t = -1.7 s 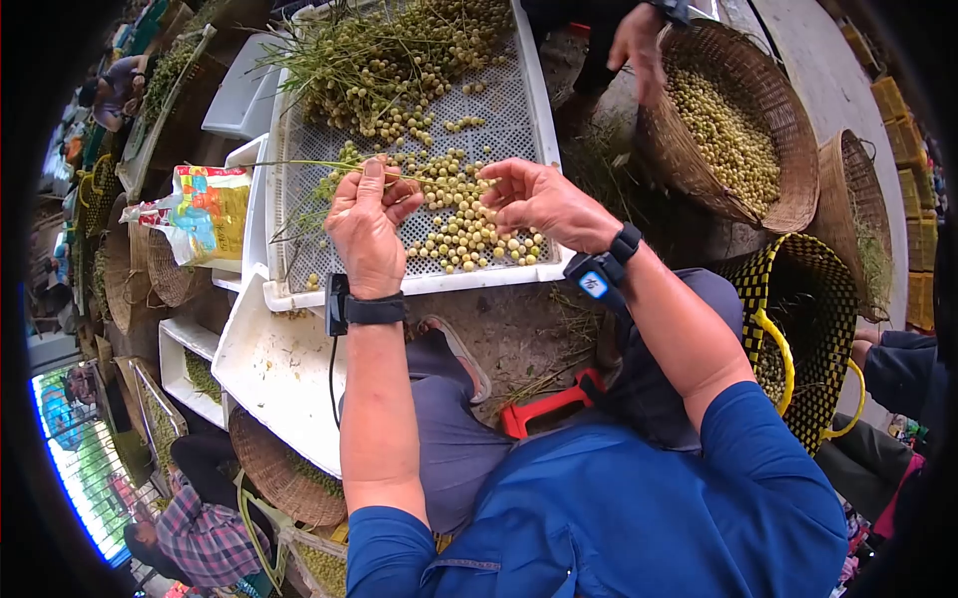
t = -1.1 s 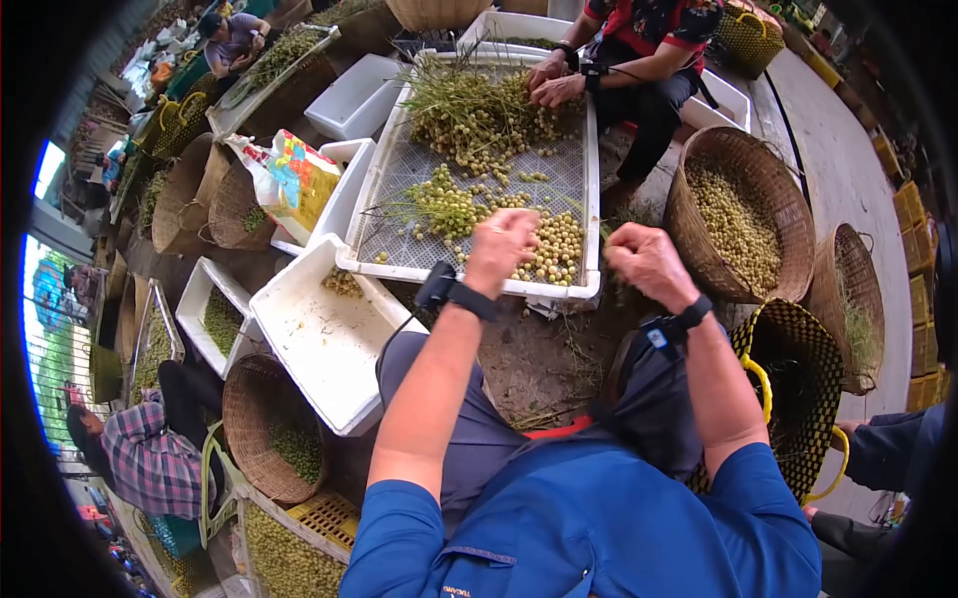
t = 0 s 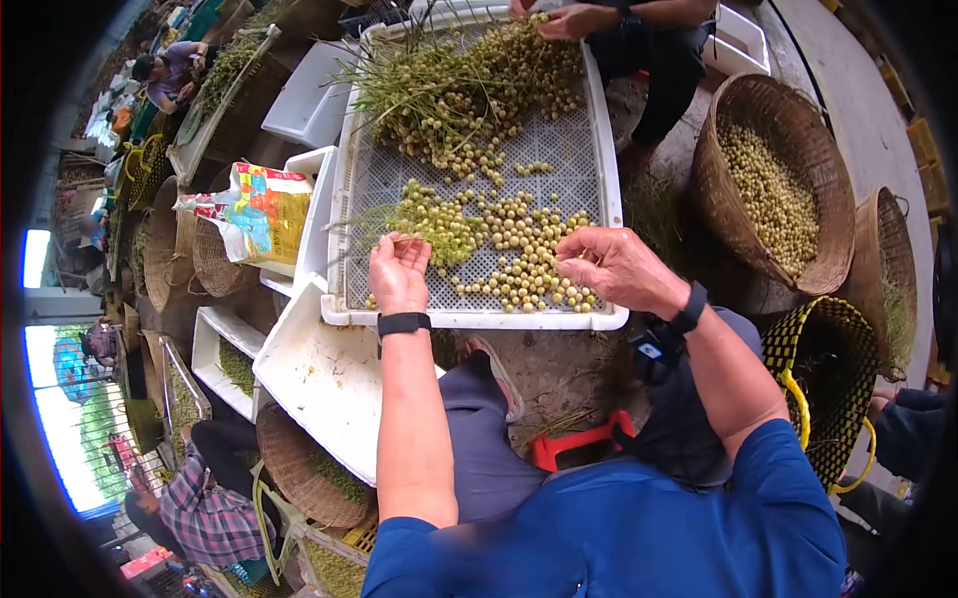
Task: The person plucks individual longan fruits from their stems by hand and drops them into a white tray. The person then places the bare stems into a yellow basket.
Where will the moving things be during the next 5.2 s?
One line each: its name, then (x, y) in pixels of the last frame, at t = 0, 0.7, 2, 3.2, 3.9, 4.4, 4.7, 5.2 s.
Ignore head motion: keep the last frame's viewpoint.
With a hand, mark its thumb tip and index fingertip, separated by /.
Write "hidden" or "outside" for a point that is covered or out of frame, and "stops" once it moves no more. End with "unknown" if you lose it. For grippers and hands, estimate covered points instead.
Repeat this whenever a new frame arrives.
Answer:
longan sprig with yellow-green fruit: (430, 235) (475, 267) (593, 324) (582, 231) (528, 269) (533, 273) (531, 271) (540, 278)
left hand: (381, 236)/(394, 234) (462, 242)/(476, 240) (428, 210)/(428, 207) (553, 262)/(546, 230) (499, 239)/(521, 236) (503, 243)/(524, 234) (494, 241)/(513, 233) (511, 240)/(526, 237)
right hand: (568, 266)/(568, 255) (495, 287)/(496, 257) (553, 279)/(559, 293) (612, 224)/(611, 231) (583, 244)/(580, 247) (566, 281)/(561, 265) (571, 283)/(571, 271) (557, 273)/(560, 271)

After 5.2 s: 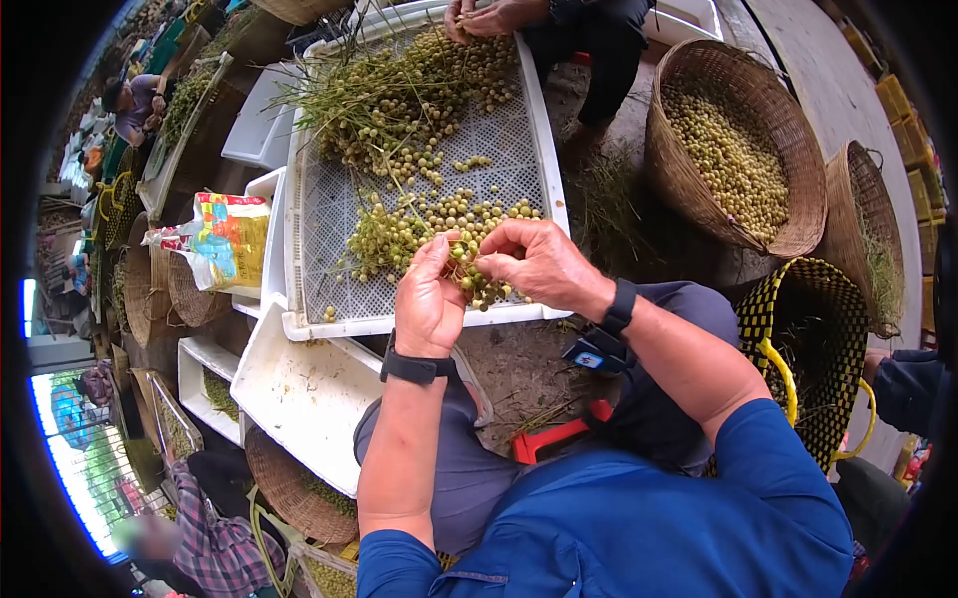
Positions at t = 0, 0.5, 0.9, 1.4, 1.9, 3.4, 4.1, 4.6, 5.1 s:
longan sprig with yellow-green fruit: (472, 271) (472, 272) (462, 272) (458, 252) (437, 261) (444, 261) (432, 265) (436, 255) (450, 264)
left hand: (434, 236)/(451, 231) (440, 238)/(455, 231) (429, 237)/(439, 228) (419, 233)/(431, 225) (392, 234)/(412, 224) (397, 232)/(415, 223) (392, 232)/(412, 223) (396, 225)/(413, 216) (428, 228)/(440, 225)
right hand: (480, 263)/(487, 261) (481, 259)/(488, 267) (476, 286)/(480, 279) (482, 235)/(484, 245) (490, 266)/(477, 268) (470, 267)/(475, 272) (481, 260)/(469, 271) (470, 273)/(474, 282) (475, 266)/(475, 270)

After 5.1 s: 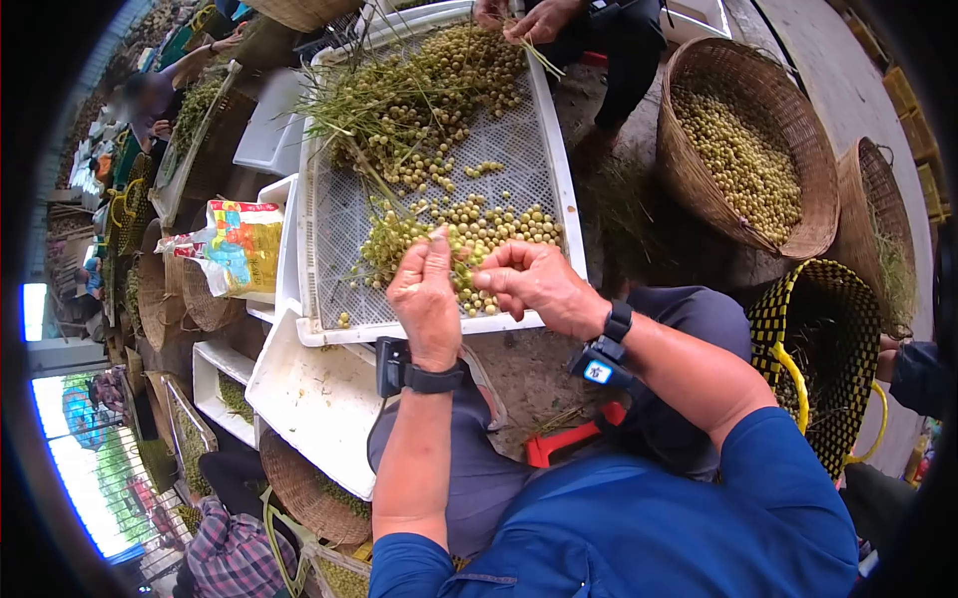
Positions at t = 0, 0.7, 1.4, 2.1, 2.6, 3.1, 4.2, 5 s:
longan sprig with yellow-green fruit: (461, 274) (434, 262) (481, 284) (478, 295) (489, 295) (488, 293) (473, 289) (527, 255)
left hand: (438, 239)/(450, 235) (407, 237)/(416, 231) (464, 247)/(469, 250) (461, 249)/(463, 250) (472, 251)/(476, 257) (477, 260)/(476, 255) (450, 252)/(453, 244) (507, 274)/(515, 257)
right hand: (485, 275)/(486, 279) (495, 250)/(489, 242) (483, 248)/(481, 252) (509, 219)/(503, 223) (476, 275)/(476, 261) (491, 259)/(488, 264) (523, 212)/(496, 240) (538, 202)/(486, 248)

